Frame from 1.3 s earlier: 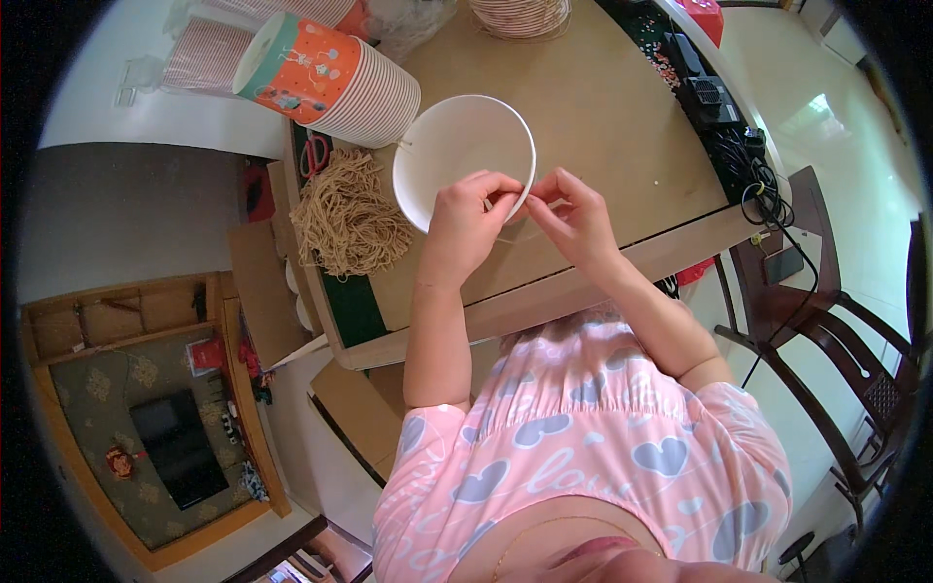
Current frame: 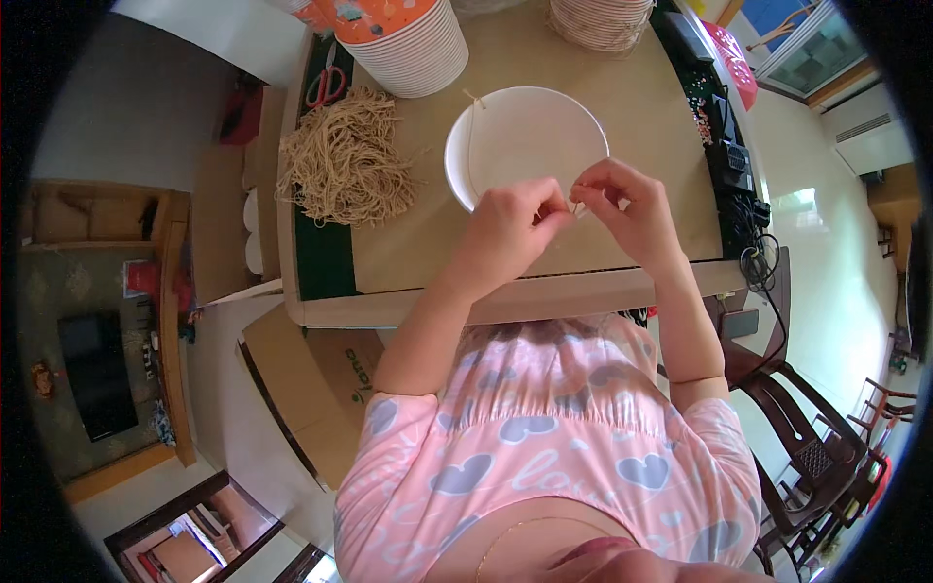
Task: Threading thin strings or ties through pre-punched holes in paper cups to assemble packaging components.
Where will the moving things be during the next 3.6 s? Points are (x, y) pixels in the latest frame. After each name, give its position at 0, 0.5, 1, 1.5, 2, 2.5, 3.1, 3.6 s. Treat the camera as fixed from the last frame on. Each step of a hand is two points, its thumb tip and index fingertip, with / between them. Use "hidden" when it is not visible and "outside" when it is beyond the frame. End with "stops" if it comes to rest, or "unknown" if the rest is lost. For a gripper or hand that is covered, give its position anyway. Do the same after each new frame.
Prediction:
paper cup with white interior: (525, 153) (528, 152) (528, 150) (529, 145) (523, 143) (504, 159) (492, 160) (491, 165)
thin tan paper string: (472, 168) (478, 160) (483, 140) (486, 145) (477, 139) (447, 163) (440, 166) (440, 171)
left hand: (569, 214)/(555, 207) (584, 206)/(575, 200) (581, 202)/(572, 200) (557, 201)/(560, 193) (571, 198)/(572, 189) (562, 172)/(567, 189) (545, 191)/(545, 188) (534, 193)/(540, 185)
right hand: (582, 192)/(582, 187) (585, 193)/(587, 190) (596, 192)/(590, 175) (593, 173)/(595, 175) (585, 175)/(585, 169) (576, 186)/(580, 179) (568, 198)/(560, 177) (550, 192)/(551, 188)

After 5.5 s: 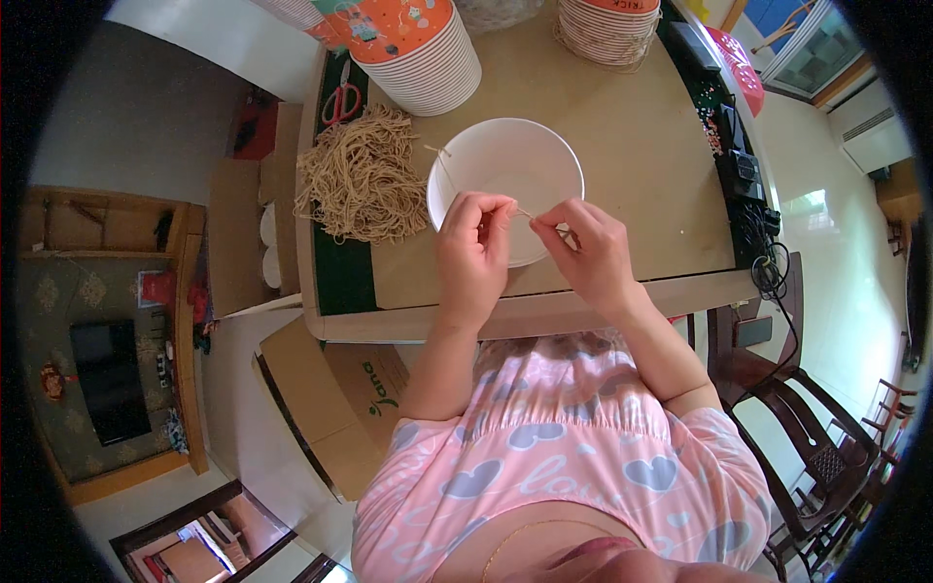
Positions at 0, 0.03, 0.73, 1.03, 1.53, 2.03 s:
paper cup with white interior: (504, 184) (504, 184) (505, 186) (528, 213) (523, 206) (529, 191)
thin tan paper string: (519, 211) (519, 212) (560, 212) (557, 189) (607, 188) hidden
left hand: (509, 207)/(508, 207) (507, 205)/(506, 205) (543, 204)/(539, 208) (525, 172)/(529, 182) (474, 160)/(474, 147) (457, 169)/(477, 168)
right hand: (538, 225)/(550, 221) (538, 226)/(550, 221) (567, 223)/(571, 215) (595, 228)/(602, 218) (591, 140)/(583, 132) (564, 160)/(559, 152)

